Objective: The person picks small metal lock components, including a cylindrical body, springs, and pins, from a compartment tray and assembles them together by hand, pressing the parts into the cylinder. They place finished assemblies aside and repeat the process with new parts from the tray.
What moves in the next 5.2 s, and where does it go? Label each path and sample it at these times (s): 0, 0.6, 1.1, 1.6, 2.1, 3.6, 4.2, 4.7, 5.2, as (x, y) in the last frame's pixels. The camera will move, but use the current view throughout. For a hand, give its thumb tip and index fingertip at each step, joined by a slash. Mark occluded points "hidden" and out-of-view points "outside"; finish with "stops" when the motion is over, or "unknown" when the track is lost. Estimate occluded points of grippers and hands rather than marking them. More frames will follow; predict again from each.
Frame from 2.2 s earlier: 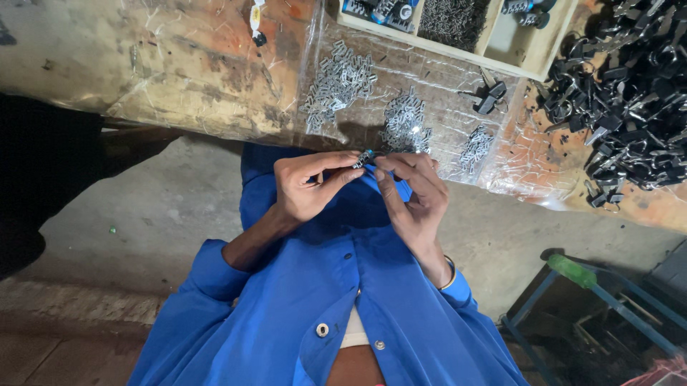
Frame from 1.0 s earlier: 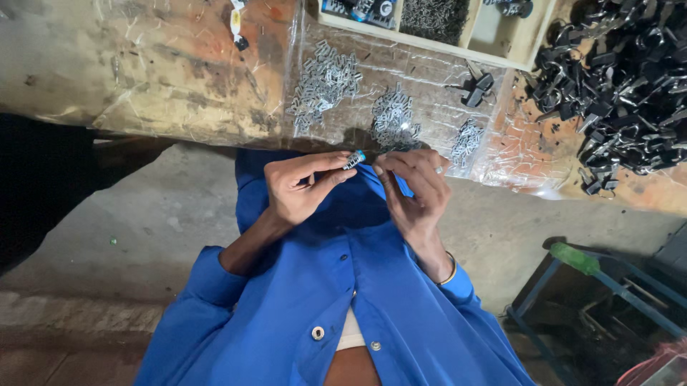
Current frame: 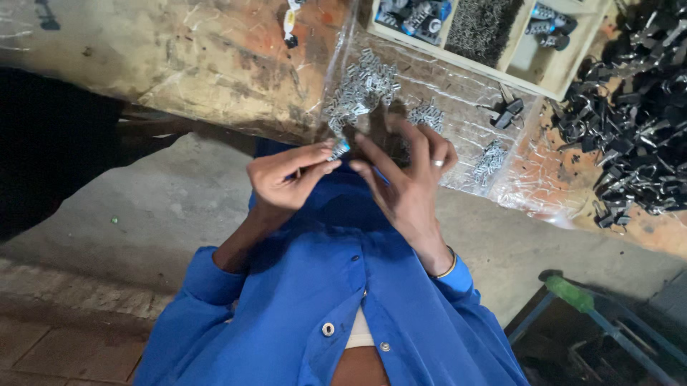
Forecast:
lock cylinder with blue cap: (338, 150) (364, 157) (379, 162) (400, 185) (390, 172) (401, 177) (403, 181) (391, 167) (391, 165)
left hand: (333, 163)/(325, 150) (354, 170)/(349, 158) (369, 175)/(368, 160) (393, 193)/(393, 184) (382, 182)/(380, 168) (382, 187)/(389, 177) (387, 190)/(390, 183) (382, 179)/(378, 164) (384, 178)/(381, 162)
right hand: (356, 170)/(363, 142) (419, 159)/(417, 153) (391, 172)/(390, 163) (424, 197)/(430, 184) (444, 197)/(491, 177) (402, 195)/(414, 189) (400, 201)/(409, 192) (440, 191)/(442, 190) (401, 180)/(412, 173)

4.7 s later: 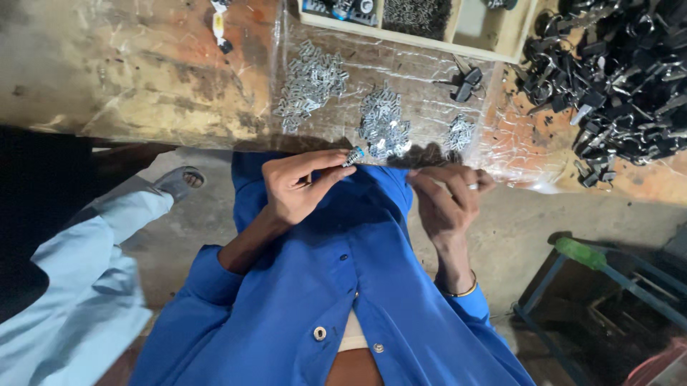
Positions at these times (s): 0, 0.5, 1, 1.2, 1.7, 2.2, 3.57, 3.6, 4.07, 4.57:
lock cylinder with blue cap: (353, 157) (353, 154) (356, 156) (358, 166) (342, 160) (332, 163) hidden hidden hidden hidden
black-headed keys on a ring: (466, 84) (466, 84) (466, 84) (466, 84) (498, 118) (377, 160) hidden hidden hidden hidden
black-headed keys on a ring: hidden hidden hidden hidden hidden hidden (606, 98) (611, 91) (589, 128) (465, 85)
left hand: (347, 170)/(340, 156) (349, 169)/(341, 153) (341, 171)/(346, 160) (346, 179)/(346, 169) (343, 166)/(340, 148) (331, 163)/(328, 151) (369, 91)/(365, 67) (381, 80)/(378, 54) outside outside
right hand: (410, 174)/(410, 172) (364, 169)/(373, 160) (356, 175)/(366, 162) (355, 180)/(366, 156) (469, 112)/(489, 102) (365, 171)/(370, 152) (590, 96)/(623, 81) (593, 95)/(630, 77) (566, 108)/(592, 106) (466, 85)/(476, 68)

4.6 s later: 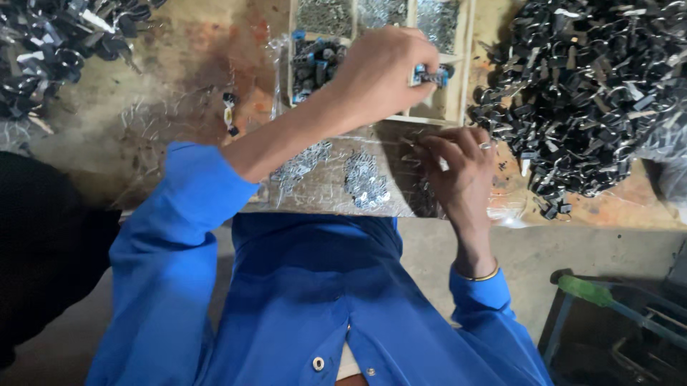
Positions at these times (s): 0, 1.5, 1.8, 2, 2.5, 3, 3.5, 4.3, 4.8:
lock cylinder with blue cap: (428, 75) (363, 69) (361, 67) (358, 67) (363, 59) stops
left hand: (430, 85)/(427, 70) (357, 84)/(346, 72) (357, 82)/(350, 61) (358, 81)/(350, 61) (355, 73)/(354, 54) (356, 71)/(352, 54) (357, 71)/(354, 53) (359, 66)/(357, 53) (359, 65)/(355, 49)
right hand: (423, 151)/(427, 138) (379, 65)/(381, 59) (377, 61)/(378, 63) (369, 61)/(367, 56) (384, 72)/(387, 65) (376, 50)/(377, 48) (370, 55)/(368, 49) (371, 59)/(365, 50) (371, 58)/(373, 47)

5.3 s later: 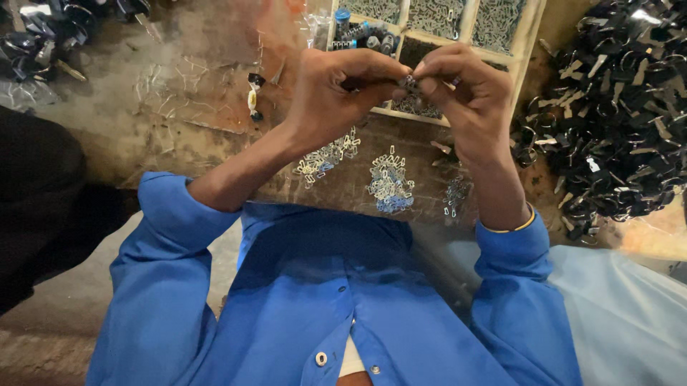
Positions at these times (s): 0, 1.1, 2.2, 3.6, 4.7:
right hand: (421, 83)/(422, 76) (445, 59)/(452, 65) (420, 83)/(420, 71) (422, 83)/(421, 74) (441, 63)/(443, 64)

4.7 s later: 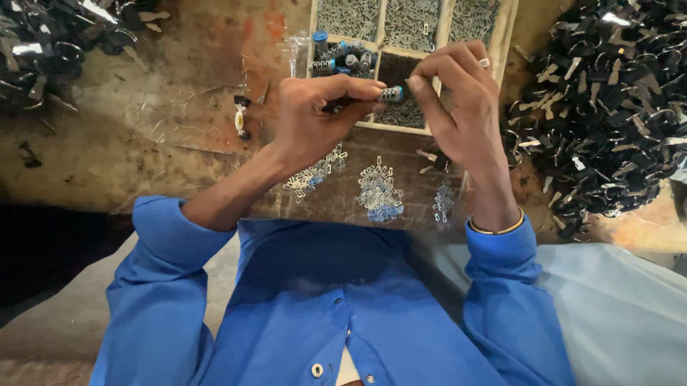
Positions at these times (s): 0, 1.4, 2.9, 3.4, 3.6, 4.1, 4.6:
lock cylinder with blue cap: (390, 94) (388, 95) (350, 235) stops
left hand: (376, 101)/(375, 89) (374, 104)/(373, 92) (341, 240)/(336, 230) (341, 243)/(339, 230) (341, 239)/(338, 227) (344, 241)/(341, 228) (340, 244)/(339, 235)
right hand: (418, 79)/(420, 80) (407, 87)/(411, 82) (414, 243)/(433, 229) (419, 243)/(429, 234) (412, 245)/(416, 245) (363, 236)/(371, 231) (360, 241)/(368, 238)

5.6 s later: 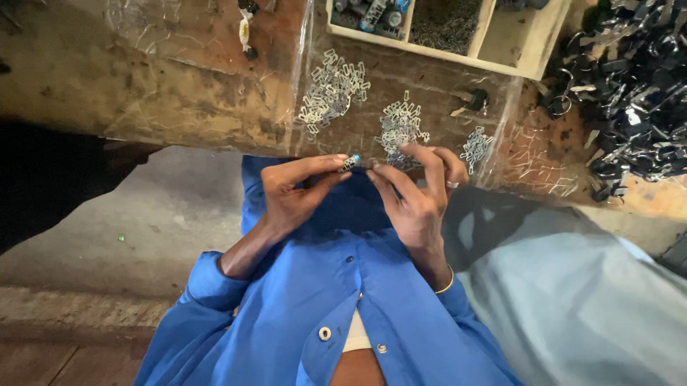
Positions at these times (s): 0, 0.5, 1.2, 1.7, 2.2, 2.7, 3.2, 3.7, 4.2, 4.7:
lock cylinder with blue cap: (350, 163) (350, 163) (364, 166) (377, 178) (368, 172) (368, 170) (371, 171) (368, 173) stops
left hand: (341, 175)/(338, 160) (343, 174)/(339, 161) (355, 177)/(352, 162) (367, 187)/(365, 177) (362, 181)/(357, 168) (363, 181)/(356, 167) (362, 181)/(361, 166) (362, 182)/(358, 170) (358, 179)/(353, 166) (354, 179)/(355, 166)
right hand: (371, 174)/(380, 166) (383, 181)/(382, 169) (378, 173)/(385, 164) (406, 185)/(410, 175) (443, 188)/(479, 171) (419, 188)/(427, 184) (378, 179)/(398, 164) (426, 185)/(442, 172) (391, 186)/(395, 180) (372, 182)/(389, 175)

